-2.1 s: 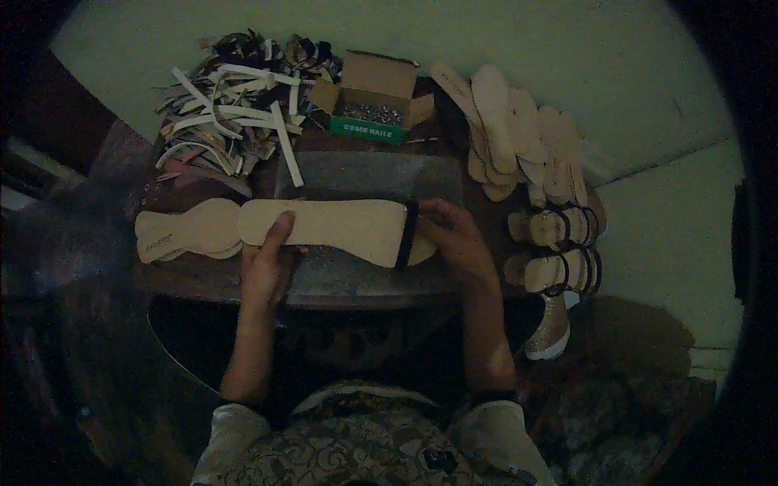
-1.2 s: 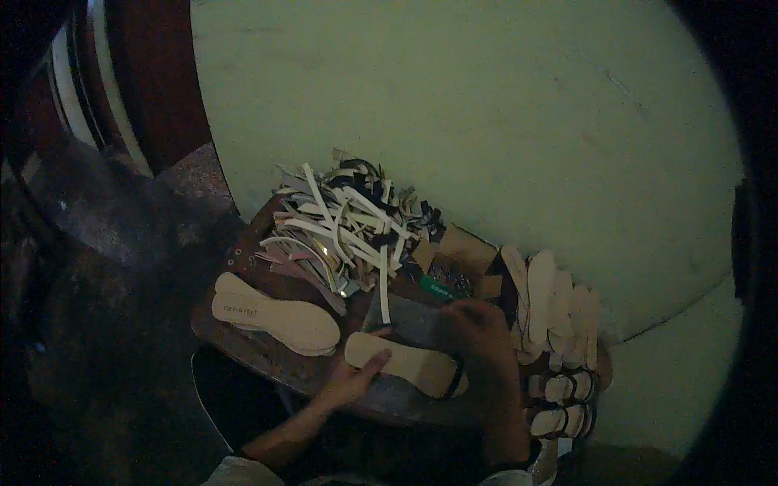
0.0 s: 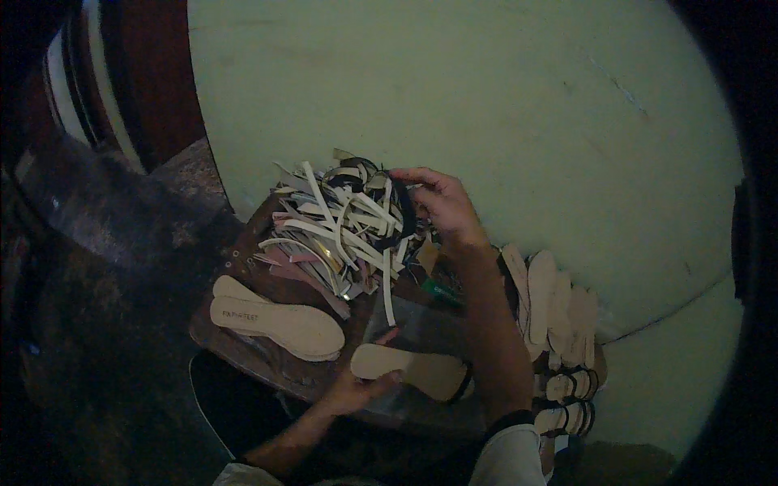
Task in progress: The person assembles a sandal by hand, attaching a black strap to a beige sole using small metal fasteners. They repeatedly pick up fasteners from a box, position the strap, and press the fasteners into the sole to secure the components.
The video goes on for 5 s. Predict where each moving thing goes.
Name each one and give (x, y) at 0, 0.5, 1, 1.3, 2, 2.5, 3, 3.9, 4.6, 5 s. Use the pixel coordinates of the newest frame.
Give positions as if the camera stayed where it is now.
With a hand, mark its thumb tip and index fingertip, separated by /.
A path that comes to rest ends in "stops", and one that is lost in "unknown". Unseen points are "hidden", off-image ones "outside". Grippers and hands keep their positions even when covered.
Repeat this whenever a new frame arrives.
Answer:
beige sandal sole with black toe strap: (411, 369) (401, 352) (396, 365) (393, 360) (392, 362) stops
black strap with cream lining: (406, 207) (503, 272) (489, 308) (479, 303) (473, 311) (471, 314) (464, 309) stops
left hand: (398, 375)/(391, 333) (394, 369)/(383, 337) (415, 362)/(416, 345) (408, 355)/(411, 340) (408, 359)/(411, 345) (408, 361)/(412, 346) (408, 363)/(408, 346) (397, 363)/(397, 362) (402, 366)/(399, 365) (405, 366)/(403, 363)
right hand: (407, 192)/(394, 178) (489, 285)/(488, 275) (477, 313)/(468, 308) (460, 318)/(452, 313) (446, 335)/(441, 324) (445, 338)/(439, 328) (441, 341)/(447, 331) (475, 295)/(476, 285) (457, 278)/(458, 278) (458, 274)/(465, 268)

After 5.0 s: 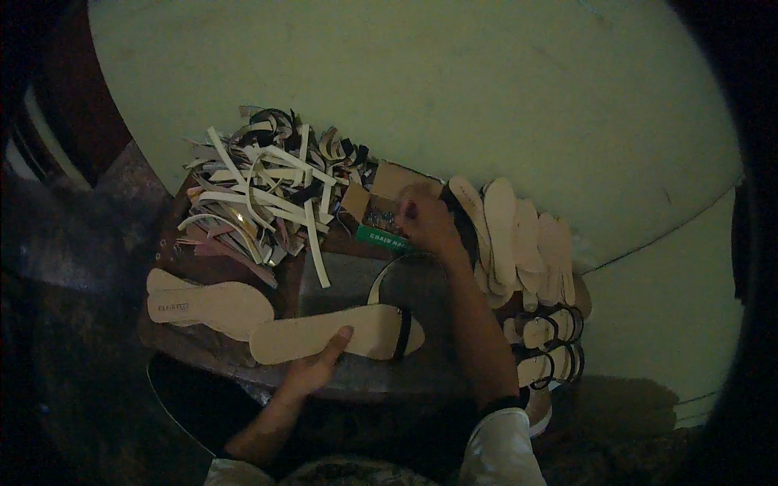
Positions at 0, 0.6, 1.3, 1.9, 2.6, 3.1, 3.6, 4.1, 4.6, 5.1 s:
black strap with cream lining: (404, 255) (404, 249) (403, 254) (404, 255) (407, 263) (406, 298) (410, 275) (413, 285) (412, 269) (407, 302)
right hand: (399, 216)/(406, 208) (453, 266)/(453, 267) (386, 316)/(384, 305) (386, 314)/(386, 304) (383, 314)/(384, 291) (382, 311)/(384, 288) (382, 305)/(384, 292) (382, 309)/(384, 296) (380, 307)/(384, 290) (378, 311)/(378, 294)

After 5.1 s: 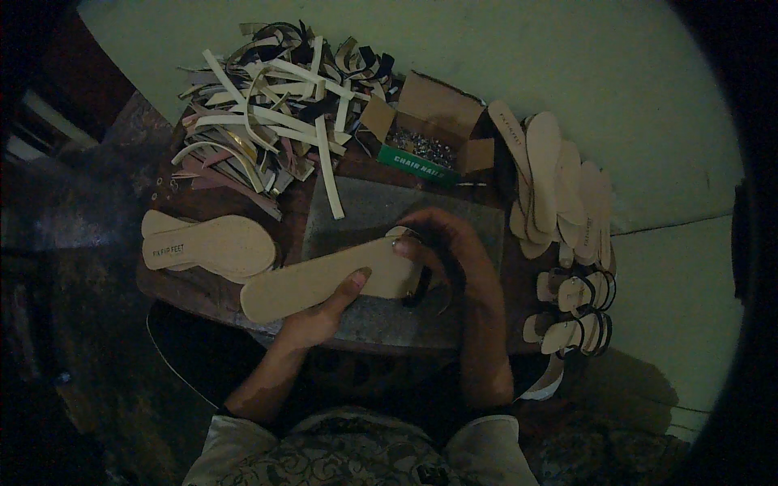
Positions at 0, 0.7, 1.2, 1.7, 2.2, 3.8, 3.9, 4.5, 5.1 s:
beige sandal sole with black toe strap: (338, 275) (337, 279) (338, 275) (336, 271) (331, 262) (393, 271) (393, 272) (384, 274) (394, 284)
black strap with cream lining: (434, 242) (406, 270) (439, 246) (436, 243) (443, 250) (405, 242) (406, 241) (389, 259) (394, 281)
left hand: (362, 277)/(361, 264) (361, 277)/(364, 258) (361, 276)/(362, 263) (355, 272)/(357, 266) (345, 256)/(352, 244) (363, 299)/(361, 280) (365, 300)/(362, 282) (372, 308)/(366, 299) (343, 297)/(331, 253)
right hand: (399, 250)/(400, 229) (402, 248)/(400, 232) (399, 248)/(397, 236) (395, 245)/(394, 233) (420, 253)/(418, 228) (432, 260)/(461, 231) (433, 258)/(460, 233) (425, 263)/(437, 237) (418, 266)/(420, 236)

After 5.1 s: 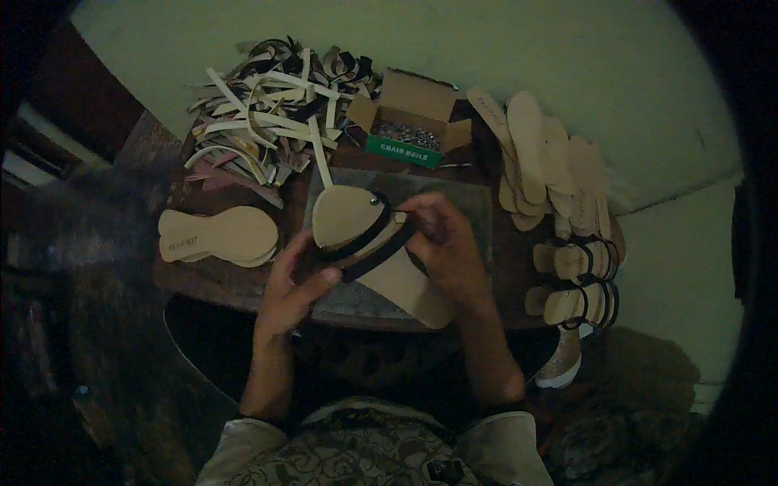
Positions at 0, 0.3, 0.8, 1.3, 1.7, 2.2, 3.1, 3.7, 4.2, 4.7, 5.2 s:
black strap with cream lining: (383, 252) (376, 248) (370, 251) (365, 255) (366, 254) (365, 257) (366, 251) stops
left hand: (336, 269)/(326, 233) (346, 260)/(328, 214) (346, 250)/(336, 227) (343, 250)/(336, 236) (346, 258)/(337, 239) (346, 260)/(338, 240) (346, 248)/(339, 231) (346, 253)/(341, 233) (346, 252)/(340, 232) (346, 256)/(339, 236) (346, 250)/(342, 229)
right hand: (404, 237)/(402, 208) (393, 231)/(386, 208) (380, 232)/(372, 213) (379, 230)/(378, 217) (381, 230)/(378, 217) (384, 235)/(380, 223) (422, 131)/(426, 128) (412, 132)/(419, 130) (414, 125)/(427, 124) (396, 230)/(398, 225) (385, 255)/(385, 243)

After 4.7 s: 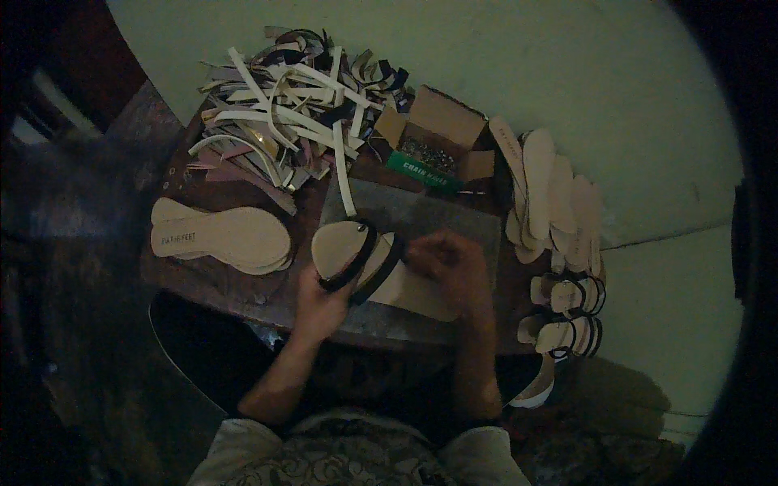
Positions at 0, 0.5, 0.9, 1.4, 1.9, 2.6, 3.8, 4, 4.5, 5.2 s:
beige sandal sole with black toe strap: (387, 275) (386, 271) (386, 271) (386, 271) (385, 272) (386, 273) (385, 269) (382, 267) (382, 262) (414, 274)
small metal fastener: hidden hidden hidden hidden hidden (388, 239) (391, 235) (386, 236) (375, 231) (394, 242)
left hand: (358, 272)/(353, 250) (360, 266)/(358, 244) (361, 266)/(359, 245) (362, 269)/(359, 246) (362, 267)/(361, 246) (360, 265)/(358, 247) (358, 263)/(354, 244) (354, 262)/(350, 245) (350, 253)/(342, 235) (350, 263)/(333, 231)
right hand: (414, 252)/(415, 247) (400, 276)/(401, 265) (400, 266)/(404, 252) (395, 264)/(402, 250) (395, 258)/(396, 230) (390, 253)/(389, 236) (392, 253)/(384, 234) (393, 252)/(389, 226) (403, 293)/(412, 247) (432, 307)/(435, 275)

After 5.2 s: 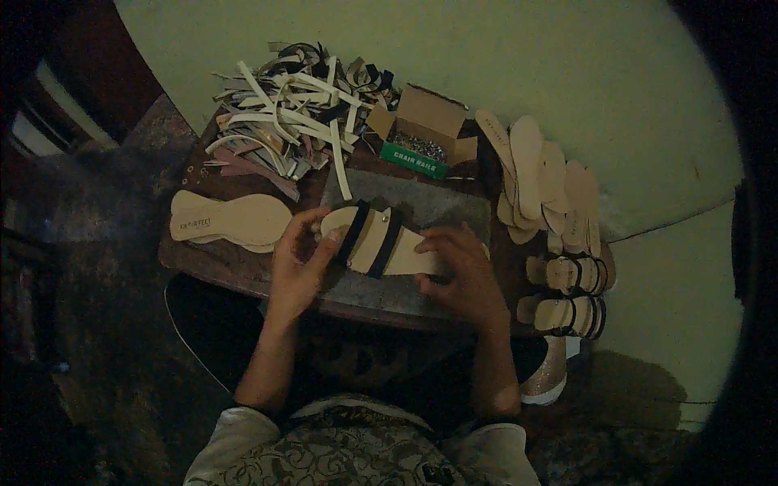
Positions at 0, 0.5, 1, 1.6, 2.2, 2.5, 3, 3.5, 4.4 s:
beige sandal sole with black toe strap: (404, 248) (398, 248) (389, 241) (396, 239) (407, 255) (406, 258) (409, 263) stops
black strap with cream lining: (385, 248) (384, 251) (385, 249) (396, 258) hidden hidden hidden hidden (461, 270)
small metal fastener: (384, 219) (368, 233) hidden hidden hidden hidden hidden hidden hidden
black strap with cream lining: hidden hidden hidden hidden hidden hidden (369, 70) (373, 72) (428, 186)
left hand: (343, 237)/(329, 210) (335, 260)/(329, 241) (365, 305)/(347, 266) (405, 331)/(384, 281) (349, 251)/(345, 241) (347, 257)/(343, 247) (349, 255)/(347, 248) (350, 257)/(349, 250) (362, 252)/(362, 245)
right hand: (425, 282)/(425, 250) (427, 268)/(416, 243) (400, 229)/(424, 222) (386, 230)/(408, 195) (414, 263)/(391, 247) (411, 269)/(392, 252) (365, 177)/(372, 170) (376, 82)/(387, 72) (401, 152)/(399, 145)

